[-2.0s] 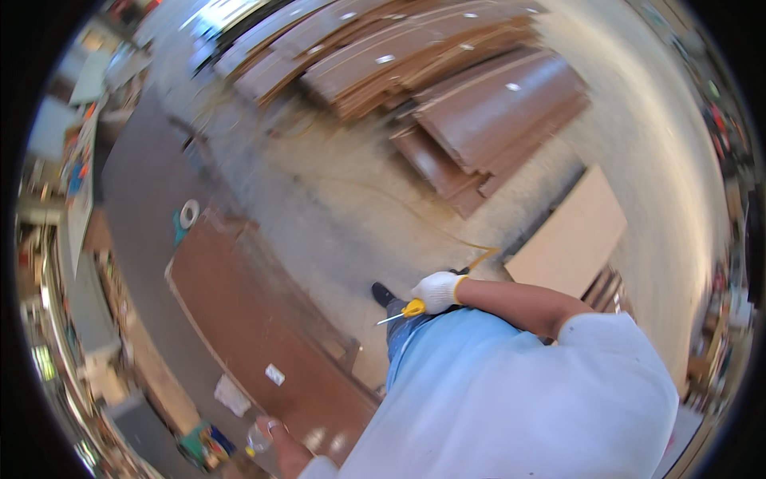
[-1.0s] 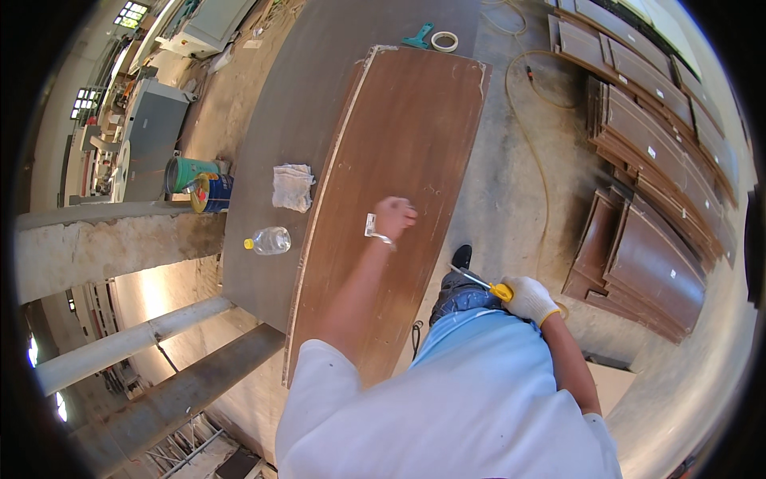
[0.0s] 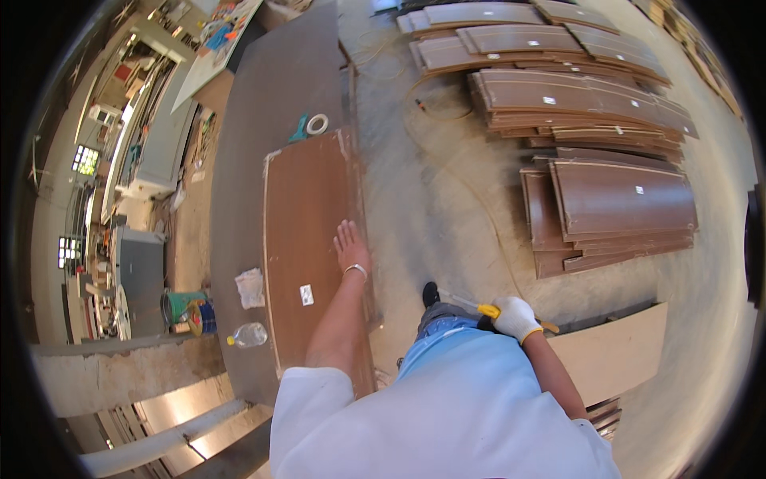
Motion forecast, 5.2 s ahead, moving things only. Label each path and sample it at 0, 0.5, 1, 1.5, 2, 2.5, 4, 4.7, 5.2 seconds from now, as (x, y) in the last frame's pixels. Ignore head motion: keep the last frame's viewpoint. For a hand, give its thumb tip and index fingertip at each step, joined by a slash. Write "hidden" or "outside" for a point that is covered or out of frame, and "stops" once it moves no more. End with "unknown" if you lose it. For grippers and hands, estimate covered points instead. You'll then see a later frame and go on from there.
yellow air blow gun with hose: (488, 310) (517, 325) (548, 341) (552, 340) (568, 291) (562, 294) (570, 269) (569, 271) (579, 284)
brown wooden panel with white label: (628, 199) (628, 199) (628, 199) (628, 199) (628, 199) (596, 208) (610, 204) (607, 213) (613, 207)
left hand: (361, 247)/(350, 221) (475, 266)/(477, 268) (524, 291)/(518, 297) (530, 256)/(526, 261) (547, 226)/(539, 226) (551, 221)/(547, 224) (553, 173)/(546, 169) (502, 216)/(498, 224) (517, 229)/(510, 235)
right hand: (494, 315)/(495, 311) (527, 333)/(524, 331) (543, 345)/(541, 346) (548, 338)/(543, 344) (568, 290)/(566, 295) (561, 293)/(560, 302) (571, 268)/(570, 279) (569, 271)/(567, 279) (577, 282)/(575, 293)

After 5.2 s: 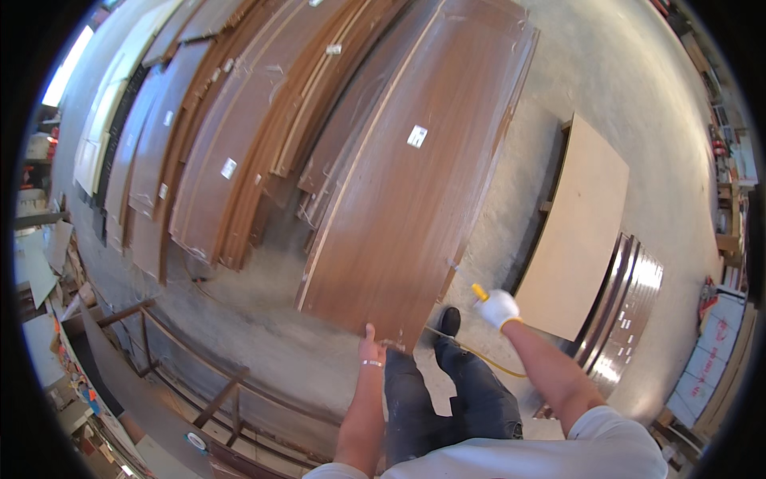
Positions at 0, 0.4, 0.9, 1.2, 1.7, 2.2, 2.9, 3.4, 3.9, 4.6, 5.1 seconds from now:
yellow air blow gun with hose: (480, 292) (505, 206) (501, 188) (505, 191) (468, 155) (471, 164) (436, 436) (517, 314) (518, 368) (499, 210) (469, 206)
brown wooden panel with white label: (421, 174) (376, 250) (329, 302) (328, 301) (331, 305) (341, 306) (363, 335) (388, 357) (386, 364) (392, 366) (376, 416)
left hand: (367, 323)/(371, 321) (285, 425)/(296, 419) (226, 475)/outside outside (251, 476)/outside (258, 473)/outside outside outside outside outside outside
right hand: (476, 300)/(486, 304) (503, 218)/(509, 229) (504, 203)/(503, 209) (507, 207)/(507, 212) (470, 166)/(474, 166) (469, 179)/(472, 179) (454, 434)/(453, 425) (515, 326)/(516, 321) (516, 373)/(516, 368) (478, 212)/(463, 219) (445, 217)/(442, 220)

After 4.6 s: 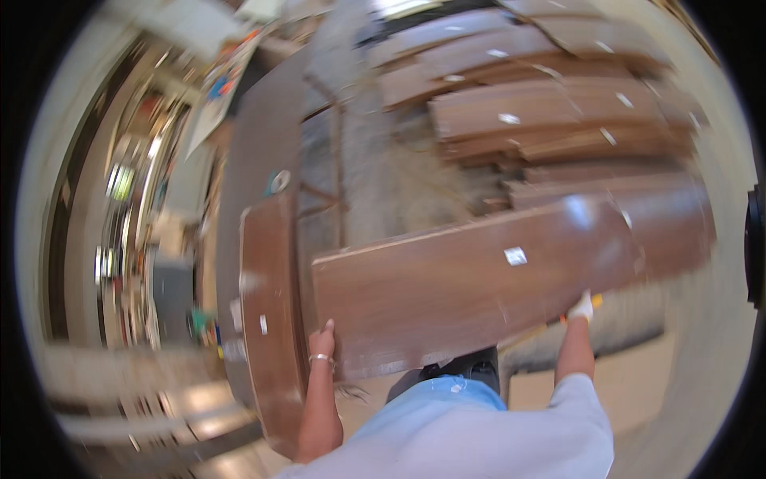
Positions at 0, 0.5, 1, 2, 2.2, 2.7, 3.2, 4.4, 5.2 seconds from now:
yellow air blow gun with hose: (595, 302) (589, 277) (415, 196) (302, 279) (301, 286) (394, 321) (493, 381) (518, 378) (507, 368)
brown wooden panel with white label: (485, 284) (447, 292) (358, 301) (295, 350) (291, 352) (278, 226) stops
left hand: (332, 320)/(324, 330) (313, 368)/(326, 379) (337, 455)/(350, 450) (302, 470)/(318, 469) (303, 470)/(311, 476) (300, 367)/(292, 357) (311, 344)/(308, 334) (284, 327)/(288, 311) (306, 288)/(317, 272)
right hand: (587, 288)/(575, 285) (575, 268)/(569, 270) (402, 210)/(402, 212) (299, 292)/(307, 289) (301, 298)/(309, 294) (389, 334)/(399, 323) (484, 387)/(495, 375) (505, 384)/(513, 372) (500, 369)/(505, 363)

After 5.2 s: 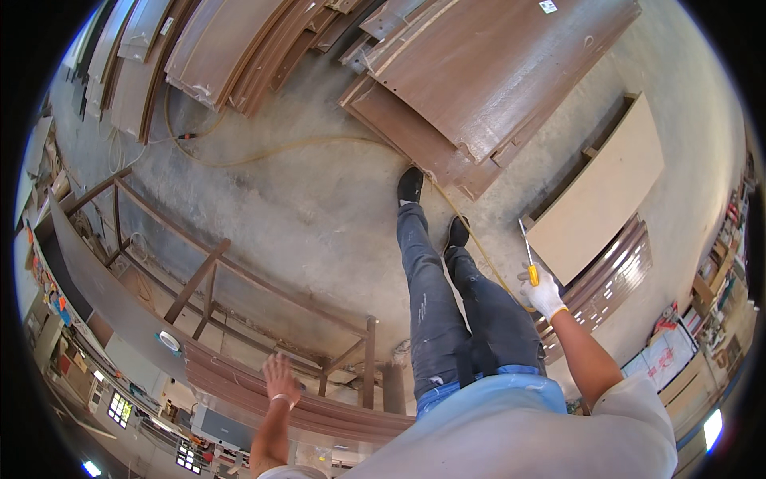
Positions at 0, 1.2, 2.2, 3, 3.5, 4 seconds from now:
yellow air blow gun with hose: (533, 274) (496, 226) (485, 143) (567, 68) (597, 90) (568, 147)
brown wooden panel with white label: (509, 60) (506, 44) (495, 76) (411, 189) (453, 194) (476, 207)
left hand: (296, 381)/(283, 358) (434, 128)/(429, 132) (326, 229)/(334, 227) (249, 400)/(258, 395) (292, 436)/(297, 426) (310, 431)/(322, 425)
right hand: (527, 283)/(525, 268) (491, 229)/(497, 234) (498, 165)/(500, 168) (566, 84)/(561, 89) (596, 95)/(591, 101) (557, 140)/(548, 142)

